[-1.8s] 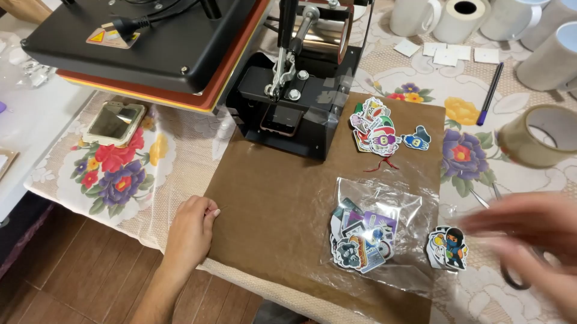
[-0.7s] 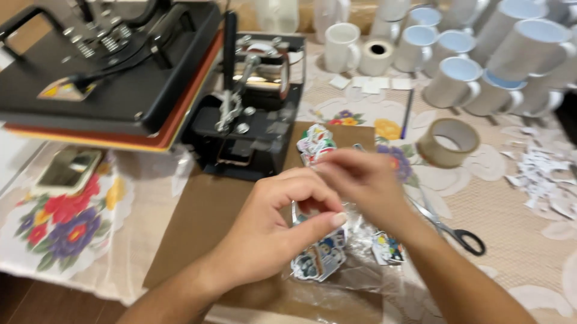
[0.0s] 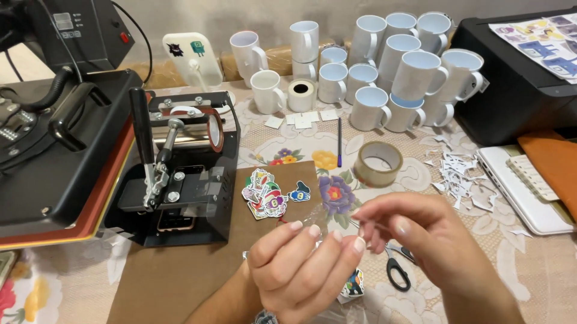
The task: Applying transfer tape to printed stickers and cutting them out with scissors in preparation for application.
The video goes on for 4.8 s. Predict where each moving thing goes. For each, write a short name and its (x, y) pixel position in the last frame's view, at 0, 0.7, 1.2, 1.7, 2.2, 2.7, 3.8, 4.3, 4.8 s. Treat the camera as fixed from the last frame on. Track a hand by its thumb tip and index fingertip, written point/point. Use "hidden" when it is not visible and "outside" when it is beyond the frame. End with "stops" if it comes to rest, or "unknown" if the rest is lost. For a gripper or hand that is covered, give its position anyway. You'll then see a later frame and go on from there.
small clear tape scrap: (347, 227) (361, 225) (363, 222) (356, 202) (365, 200) (349, 205) (344, 204) (366, 219) (415, 187)
left hand: (357, 255)/(357, 244) (345, 227)/(344, 221) (354, 248)/(356, 226) (345, 216)/(349, 203) (339, 217)/(358, 205) (333, 221)/(340, 213) (333, 220)/(342, 213) (346, 236)/(356, 225) (330, 215)/(339, 206)
right hand: (395, 225)/(358, 217) (384, 235)/(380, 228) (373, 233)/(371, 225) (368, 208)/(358, 205) (375, 214)/(370, 213) (363, 213)/(343, 208) (351, 216)/(341, 210) (373, 226)/(366, 233) (423, 196)/(420, 190)

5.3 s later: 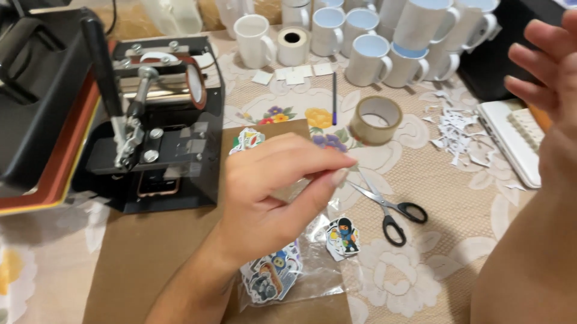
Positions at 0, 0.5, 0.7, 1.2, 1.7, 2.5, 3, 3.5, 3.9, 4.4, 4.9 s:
black-handled scissors: (387, 208) (387, 208) (387, 208) (387, 208) (387, 208) (387, 208) (384, 211) (391, 209) (374, 209) (327, 187) (323, 183)
clear tape strip: hidden hidden hidden hidden (180, 175) (180, 171) (268, 164) (324, 140) (328, 136) (330, 141) (330, 143)
small clear tape scrap: (458, 115) (468, 108) (464, 112) hidden hidden hidden hidden hidden hidden hidden hidden
left hand: (341, 170)/(351, 162) (332, 168)/(339, 159) (331, 168)/(338, 159) (316, 258)/(308, 255) (163, 172)/(184, 188) (180, 175)/(182, 177) (270, 172)/(269, 170) (324, 150)/(321, 146) (321, 150)/(320, 143) stops
right hand: (573, 51)/(562, 20) (468, 104)/(470, 106) (463, 113)/(476, 113) (381, 187)/(378, 184) (378, 189)/(378, 186) (382, 189)/(381, 182) (388, 220)/(386, 203) (399, 234)/(403, 212) (349, 260)/(360, 223) (307, 230)/(331, 217) (313, 217)/(334, 220)

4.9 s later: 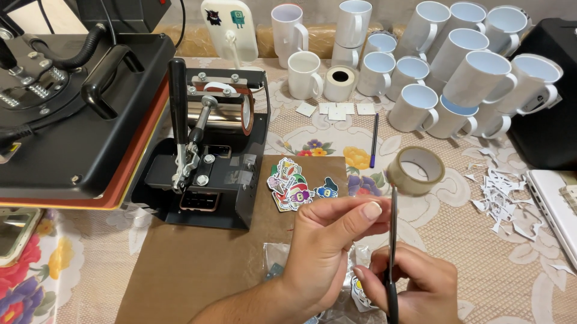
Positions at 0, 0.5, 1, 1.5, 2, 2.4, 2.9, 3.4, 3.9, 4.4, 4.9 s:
black-handled scissors: (391, 264) (402, 237) (400, 251) (400, 258) (410, 225) (393, 210) stops
blue astronaut sticker: (326, 192) (326, 192) (326, 192) (326, 192) (326, 192) (326, 192) (338, 189) (355, 184) (365, 198) (366, 203) (363, 211)
clear tape strip: (388, 207) (316, 118) (347, 142) (346, 131) (315, 112) (301, 115) (268, 106) (315, 116) (332, 119) (340, 122) (330, 114)
left hand: (376, 209)/(380, 203) (350, 203)/(309, 127) (350, 203)/(344, 144) (349, 205)/(337, 136) (336, 190)/(304, 127) (323, 188)/(286, 131) (306, 190)/(259, 114) (343, 200)/(313, 119) (357, 198)/(325, 124) (368, 208)/(330, 127) (362, 214)/(324, 120)
right hand: (354, 268)/(375, 277) (397, 226)/(403, 242) (414, 241)/(418, 243) (414, 241)/(417, 247) (419, 248)/(420, 218) (344, 216)/(340, 201) (334, 196)/(332, 196) (367, 198)/(370, 176) (378, 219)/(381, 197) (374, 227)/(381, 208) (377, 230)/(380, 211)

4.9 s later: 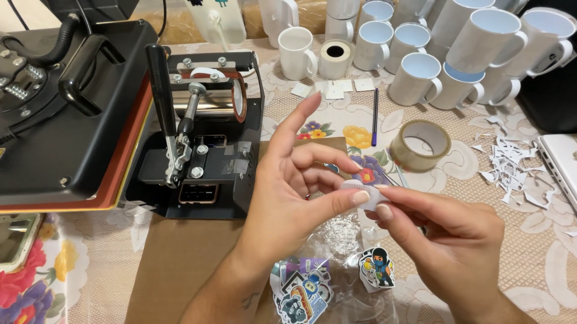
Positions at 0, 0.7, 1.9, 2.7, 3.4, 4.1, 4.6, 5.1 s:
black-handled scissors: (401, 180) (401, 180) (401, 180) (401, 180) (401, 180) (409, 203) (396, 257) (373, 268)
blue astronaut sticker: (362, 193) (369, 187) (363, 267) stops
clear tape strip: (321, 89) (333, 98) (392, 177) (385, 184) (370, 175) (372, 180) (379, 179) (383, 183)
left hand: (362, 197)/(315, 97) (354, 172)/(328, 105) (355, 200)/(389, 179) (364, 181)/(370, 174) (363, 181)/(359, 179) (363, 190)/(365, 181) (367, 191)/(365, 181) (367, 189)/(370, 179)
right hand: (380, 212)/(382, 191) (390, 195)/(386, 162) (398, 184)/(401, 178) (401, 199)/(404, 198) (418, 197)/(427, 163) (423, 221)/(421, 193) (378, 280)/(393, 243) (361, 264)/(377, 242)

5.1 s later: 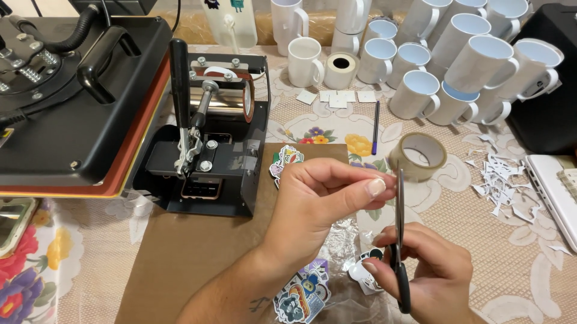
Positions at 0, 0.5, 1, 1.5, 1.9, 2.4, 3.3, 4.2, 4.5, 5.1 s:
black-handled scissors: (399, 245) (398, 238) (402, 221) (396, 224) (397, 203) (404, 209) stops
purple astronaut sticker: hidden hidden (306, 182) hidden hidden hidden hidden (365, 159) (367, 160) (372, 166)
clear tape strip: (395, 183) (391, 181) (354, 107) (371, 118) (323, 93) (315, 96) (305, 89) (336, 97) (334, 96) (346, 104)
left hand: (381, 187)/(382, 179) (377, 185)/(379, 177) (365, 189)/(351, 110) (361, 184)/(366, 121) (333, 156)/(312, 102) (325, 164)/(300, 103) (319, 157)/(296, 93) (362, 165)/(329, 105) (360, 162)/(326, 102) (371, 171)/(337, 110)
right hand: (364, 263)/(381, 243) (365, 254)/(382, 242) (412, 217)/(415, 216) (394, 227)/(406, 220) (399, 234)/(409, 213) (320, 196)/(318, 192) (311, 187)/(316, 187) (380, 173)/(372, 170) (384, 174)/(375, 172) (387, 187)/(379, 180)

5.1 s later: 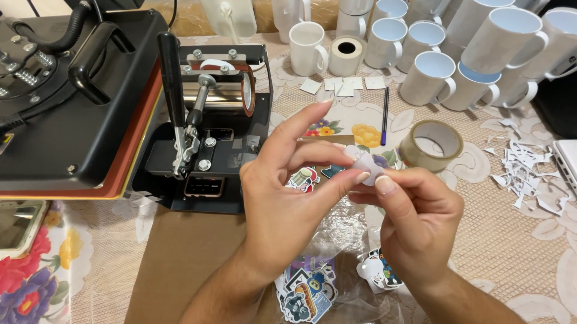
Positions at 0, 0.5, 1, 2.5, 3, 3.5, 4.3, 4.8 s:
black-handled scissors: (406, 207) (406, 207) (406, 207) (406, 207) (406, 207) (406, 207) (412, 203) (415, 261)
purple astronaut sticker: (365, 165) (368, 173) (374, 210) (369, 272) stops
clear tape strip: (334, 95) (315, 80) (350, 127) (402, 188) (397, 190) (386, 186) (386, 190) (406, 188)
left hand: (365, 169)/(326, 104) (354, 167)/(311, 87) (333, 164)/(340, 130) (389, 203)/(389, 188) (388, 203)/(383, 198) (377, 194)/(373, 189) (382, 202)/(379, 199) (391, 204)/(391, 195)
right hand: (386, 184)/(378, 177) (389, 176)/(379, 173) (381, 228)/(372, 219) (457, 202)/(422, 191) (449, 205)/(414, 194) (404, 201)/(405, 177) (416, 221)/(419, 199) (383, 282)/(395, 251)

